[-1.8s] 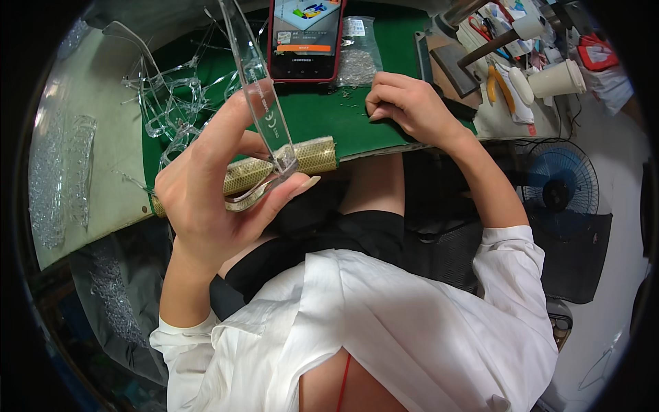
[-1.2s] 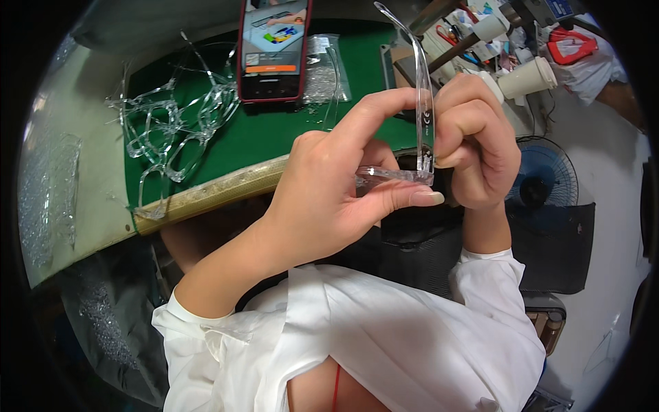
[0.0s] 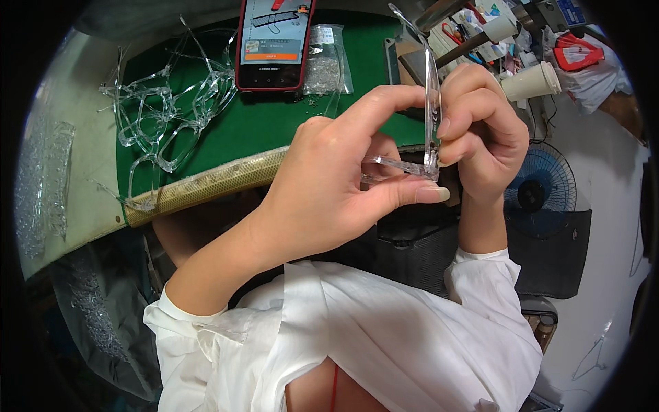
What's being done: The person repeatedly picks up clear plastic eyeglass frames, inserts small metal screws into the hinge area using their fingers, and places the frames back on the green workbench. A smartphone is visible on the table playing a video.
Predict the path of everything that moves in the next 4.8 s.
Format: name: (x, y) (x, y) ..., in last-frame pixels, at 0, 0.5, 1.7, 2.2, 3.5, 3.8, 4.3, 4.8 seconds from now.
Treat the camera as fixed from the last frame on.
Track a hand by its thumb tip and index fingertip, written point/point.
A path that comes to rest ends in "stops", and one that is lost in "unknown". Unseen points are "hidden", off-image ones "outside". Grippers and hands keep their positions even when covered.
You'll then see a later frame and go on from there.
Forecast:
clear plastic eyeglass frame: (408, 163) (407, 159) (481, 50) (480, 41) (148, 237) (157, 220) (215, 202) (210, 200)
left hand: (417, 192)/(417, 104) (422, 191)/(417, 100) (472, 64)/(477, 57) (475, 55)/(476, 51) (64, 233)/(110, 170) (189, 239)/(186, 106) (215, 226)/(200, 93) (201, 236)/(180, 96)
right hand: (433, 146)/(439, 129) (429, 147)/(437, 129) (539, 65)/(507, 55) unknown

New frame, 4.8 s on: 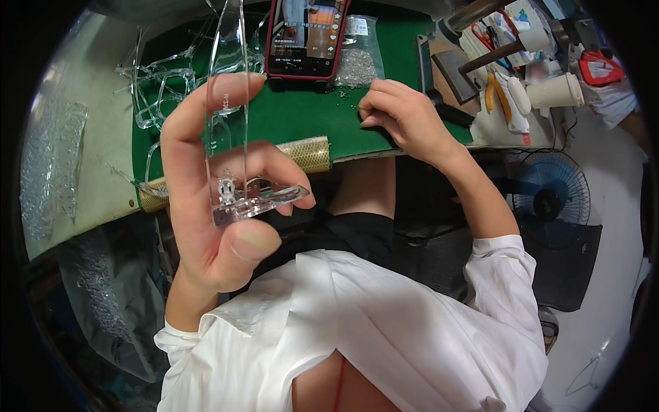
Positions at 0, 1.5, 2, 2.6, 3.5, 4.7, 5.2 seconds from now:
clear plastic eyeglass frame: (247, 196) (422, 177) (426, 175) (428, 175) (432, 170) (433, 167) (435, 165)
left hand: (255, 246)/(210, 78) (440, 200)/(421, 91) (440, 198)/(424, 95) (445, 194)/(426, 96) (451, 192)/(432, 98) (463, 193)/(430, 98) (471, 198)/(427, 93)
right hand: (367, 121)/(375, 114) (432, 159)/(451, 138) (436, 164)/(451, 135) (437, 156)/(450, 133) (444, 154)/(458, 129) (448, 165)/(458, 135) (442, 157)/(458, 137)

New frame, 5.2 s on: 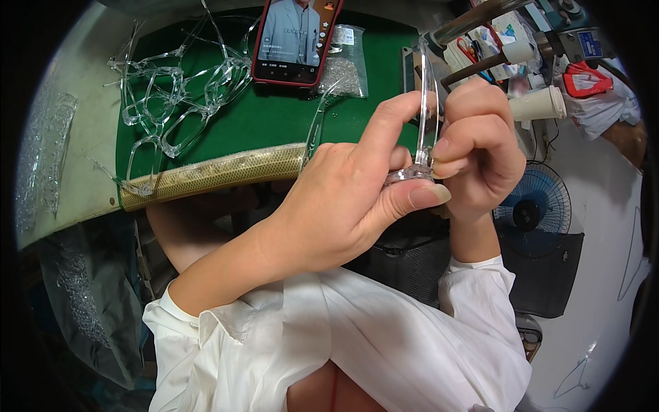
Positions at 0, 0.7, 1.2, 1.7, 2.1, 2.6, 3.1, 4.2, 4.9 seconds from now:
clear plastic eyeglass frame: (412, 170) (454, 112) (507, 67) (499, 61) (491, 46) (52, 269) (50, 176) hidden hidden
stack of clear eyeglass frames: (59, 151) (59, 151) (59, 151) (59, 151) (59, 151) (59, 151) (51, 140) hidden hidden
left hand: (448, 201)/(407, 101) (457, 137)/(453, 85) (494, 89)/(477, 82) (500, 81)/(481, 79) (488, 75)/(475, 69) (42, 275)/(49, 263) (59, 182)/(54, 172) unknown
right hand: (419, 162)/(435, 143) (473, 117)/(460, 99) (532, 69)/(517, 66) unknown

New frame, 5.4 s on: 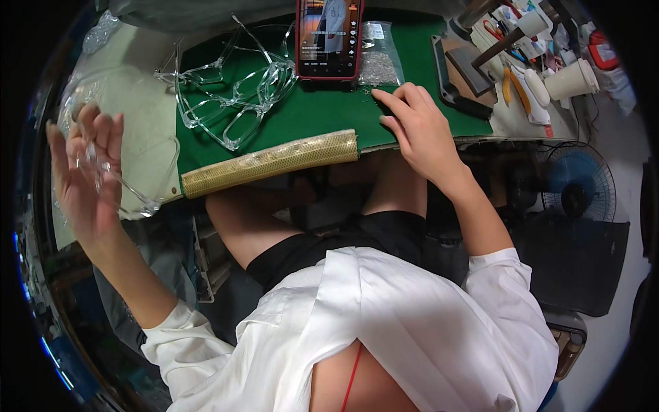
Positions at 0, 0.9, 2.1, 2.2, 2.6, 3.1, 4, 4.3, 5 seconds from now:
clear plastic eyeglass frame: (113, 180) (303, 176) (316, 169) (344, 177) (434, 164) (432, 162) (436, 155) (459, 122) (522, 37)
left hand: (57, 142)/(89, 109) (337, 204)/(289, 85) (350, 191)/(295, 69) (385, 206)/(345, 72) (443, 182)/(440, 95) (442, 183)/(438, 98) (442, 164)/(438, 86) (465, 132)/(456, 59) (515, 57)/(512, 52)
right hand: (388, 119)/(384, 96) (404, 115)/(402, 107) (389, 113)/(394, 111) (403, 112)/(408, 112) (452, 144)/(464, 131) (447, 144)/(460, 126) (464, 136)/(465, 118) (496, 107)/(468, 97) (606, 60)/(597, 48)

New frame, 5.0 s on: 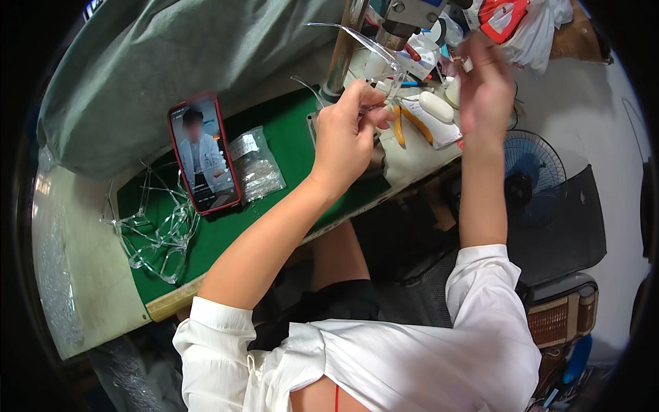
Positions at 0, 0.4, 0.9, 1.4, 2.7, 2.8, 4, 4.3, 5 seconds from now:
clear plastic eyeglass frame: (379, 82) (379, 85) (213, 208) (149, 316) (280, 271) (288, 267) (304, 259) (308, 257) (215, 290)
left hand: (380, 107)/(376, 104) (381, 100)/(379, 98) (210, 231)/(209, 149) (98, 306)/(112, 268) (305, 287)/(262, 205) (312, 281)/(270, 202) (324, 270)/(288, 198) (327, 267)/(293, 195) (197, 310)/(193, 195)
right hand: (486, 41)/(473, 33) (558, 72)/(545, 48) (322, 182)/(307, 165) (305, 213)/(277, 212) (287, 218)/(297, 212) (286, 232)/(298, 222) (290, 268)/(301, 229) (295, 248)/(298, 224) (300, 206)/(298, 200)

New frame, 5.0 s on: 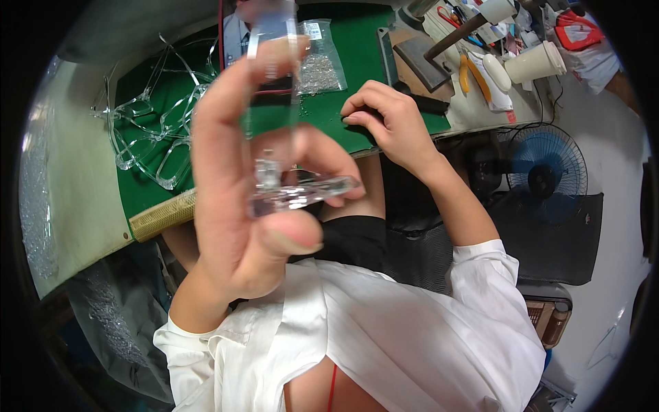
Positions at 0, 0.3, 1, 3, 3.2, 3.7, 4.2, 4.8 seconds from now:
clear plastic eyeglass frame: (288, 191) (286, 183) (376, 183) (493, 22) (496, 27) (49, 224) (67, 213) (67, 213)
clear plastic eyeglass frame: hidden hidden hidden hidden hidden (161, 126) (161, 126) (52, 131)
left hand: (307, 228)/(258, 44) (279, 216)/(243, 47) (417, 207)/(380, 100) (482, 47)/(463, 46) (483, 50)/(466, 48) (42, 250)/(43, 229) (125, 136)/(113, 126) unknown
right hand: (354, 117)/(353, 110) (333, 117)/(342, 113) (397, 160)/(408, 139) unknown

